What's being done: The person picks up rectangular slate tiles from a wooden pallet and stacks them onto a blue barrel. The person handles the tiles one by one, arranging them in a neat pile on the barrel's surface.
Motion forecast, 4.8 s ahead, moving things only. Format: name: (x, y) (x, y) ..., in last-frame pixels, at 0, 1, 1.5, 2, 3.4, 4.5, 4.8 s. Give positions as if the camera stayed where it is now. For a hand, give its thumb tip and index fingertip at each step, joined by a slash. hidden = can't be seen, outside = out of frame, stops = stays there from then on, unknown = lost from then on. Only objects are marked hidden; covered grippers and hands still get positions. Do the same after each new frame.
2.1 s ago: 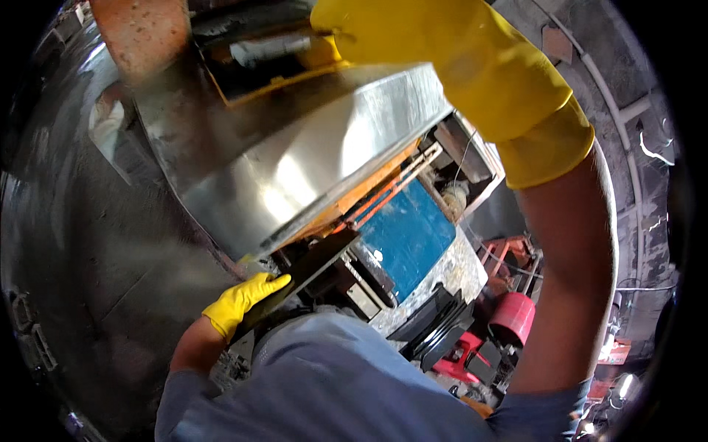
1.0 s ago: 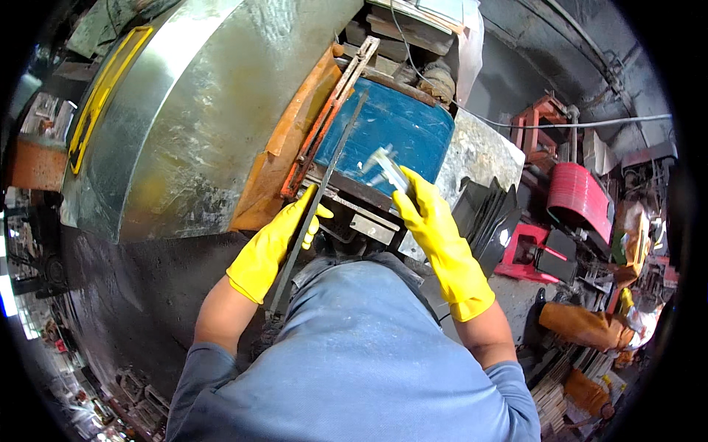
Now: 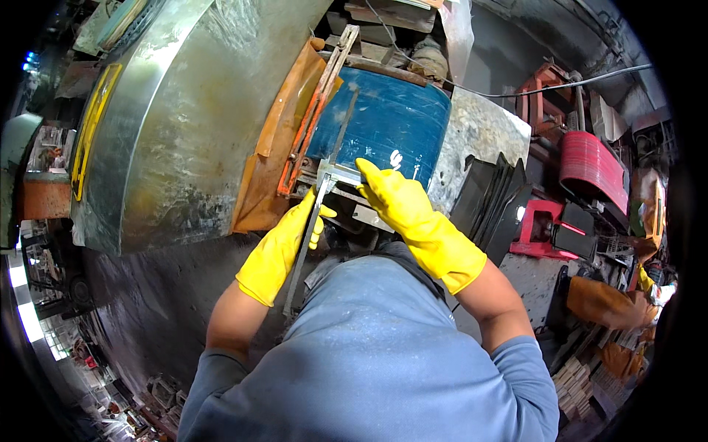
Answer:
long dark slate strip: (321, 193) (318, 194) (316, 201) (300, 183) (316, 192) stops
metal caliper: (344, 176) (342, 178) (346, 176) (351, 159) (336, 179) (362, 147) (360, 150)
left hand: (310, 188)/(331, 216) (307, 191)/(330, 218) (305, 194)/(322, 216) (294, 215)/(285, 198) (308, 227)/(300, 206) (303, 237)/(298, 216) (302, 239)/(297, 219)
right hand: (363, 191)/(360, 164) (358, 194)/(357, 170) (361, 189)/(359, 171) (361, 178)/(364, 154) (350, 194)/(351, 171) (374, 163)/(377, 144) (372, 166)/(374, 143)

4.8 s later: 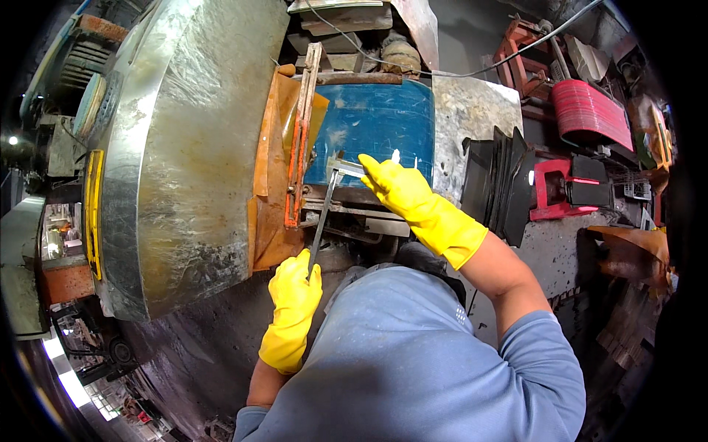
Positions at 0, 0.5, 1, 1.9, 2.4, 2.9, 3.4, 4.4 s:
long dark slate strip: (322, 219) (319, 222) (297, 242) (290, 244) (388, 188) (466, 195) (477, 189) (477, 189)
metal caliper: (350, 169) (346, 173) (283, 131) hidden hidden hidden hidden hidden
left hand: (317, 268)/(307, 250) (313, 269)/(304, 252) (299, 280)/(291, 267) (283, 273)/(276, 260) (381, 199)/(379, 190) (278, 206)/(261, 198) (281, 221)/(260, 212) (322, 280)/(310, 262)
right hand: (366, 181)/(361, 159) (363, 185)/(359, 167) (291, 151)/(294, 142) (308, 225)/(310, 197) (391, 221)/(375, 228) (468, 212)/(470, 224) (440, 221)/(444, 205) (368, 270)/(370, 259)

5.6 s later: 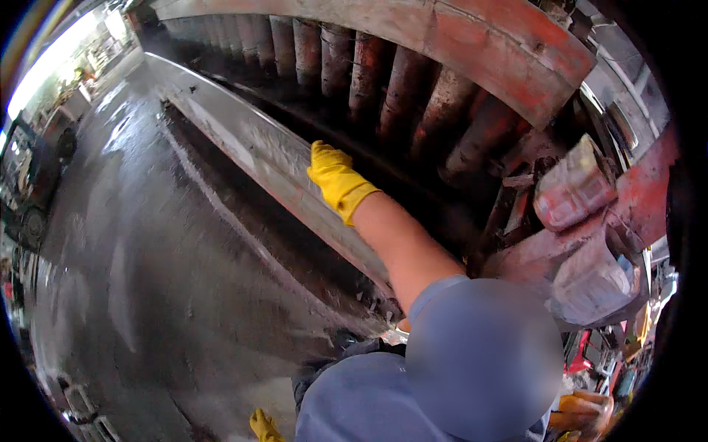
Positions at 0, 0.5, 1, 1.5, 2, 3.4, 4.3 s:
left hand: (255, 406)/(257, 407) (207, 352)/(208, 357) (167, 263)/(168, 263) (139, 259)/(142, 265) (142, 233)/(143, 240) (115, 179)/(116, 183) (110, 144)/(111, 148)
right hand: (310, 166)/(321, 144) (259, 126)/(271, 102) (227, 103)/(238, 84) (193, 83)/(202, 70) (196, 77)/(205, 66) (160, 64)/(164, 60) (162, 85)/(167, 82)

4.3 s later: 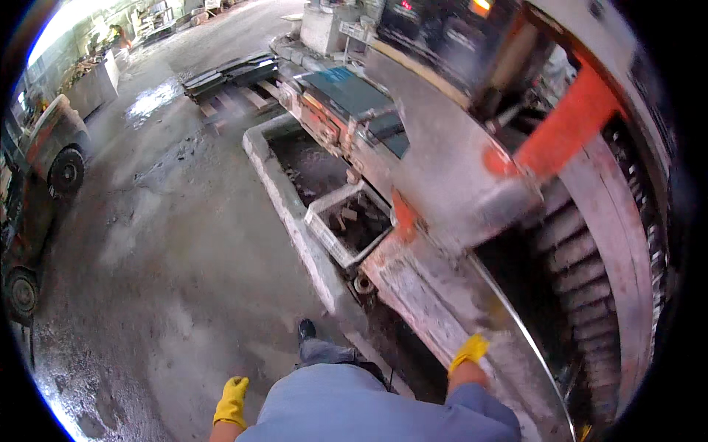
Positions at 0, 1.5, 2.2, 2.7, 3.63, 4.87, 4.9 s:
left hand: (244, 376)/(242, 376) (158, 182)/(154, 191) (169, 116)/(165, 122) (180, 95)/(179, 100) (222, 73)/(223, 68) stops
right hand: (471, 342)/(481, 336) (264, 140)/(271, 147) (240, 133)/(245, 142) (229, 100)/(234, 107) (242, 91)/(245, 98) (254, 82)/(258, 90) (253, 83)/(257, 91)

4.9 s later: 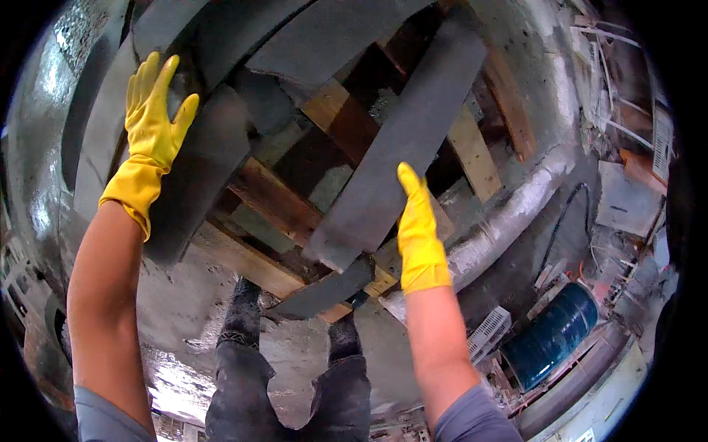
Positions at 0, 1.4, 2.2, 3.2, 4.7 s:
long gray slate tile with wet patches: (398, 144) (342, 231) (296, 269) outside (529, 421)
left hand: (190, 92)/(176, 57) (291, 286)/(271, 246) (254, 307)/(239, 258) outside (490, 438)/(544, 416)
right hand: (402, 169)/(400, 160) (338, 338)/(349, 319) (373, 395)/(379, 384) (382, 440)/(388, 418) (539, 407)/(531, 395)

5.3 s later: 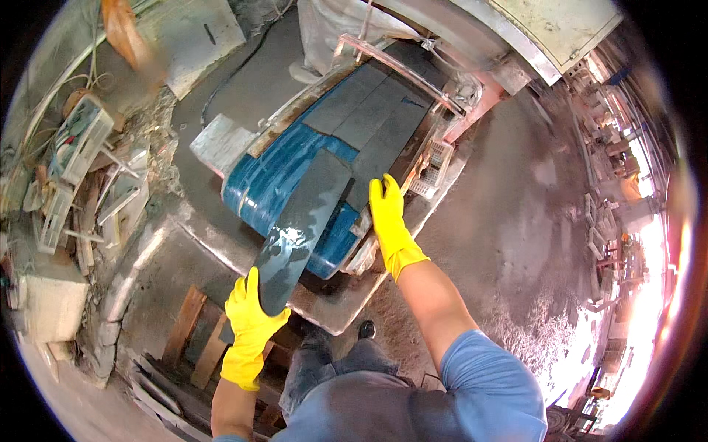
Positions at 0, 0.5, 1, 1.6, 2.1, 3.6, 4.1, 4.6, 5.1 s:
long gray slate tile with wet patches: (301, 230) (319, 229) (405, 134) (382, 154) (308, 217) (299, 206) (302, 203) (305, 197) (288, 211)
left hand: (283, 312)/(251, 269) (298, 307)/(275, 261) (388, 186)/(394, 141) (365, 213)/(360, 165) (306, 299)/(283, 266) (275, 273)/(264, 231) (278, 270)/(267, 228) (281, 266)/(269, 229) (330, 317)/(301, 310)
right hand: (367, 182)/(377, 173) (364, 196)/(377, 186) (336, 199)/(360, 187) (339, 203)/(354, 191) (358, 196)/(376, 184) (361, 199)/(380, 186) (359, 196)/(380, 185) (364, 195)/(382, 184) (358, 186)/(376, 177)

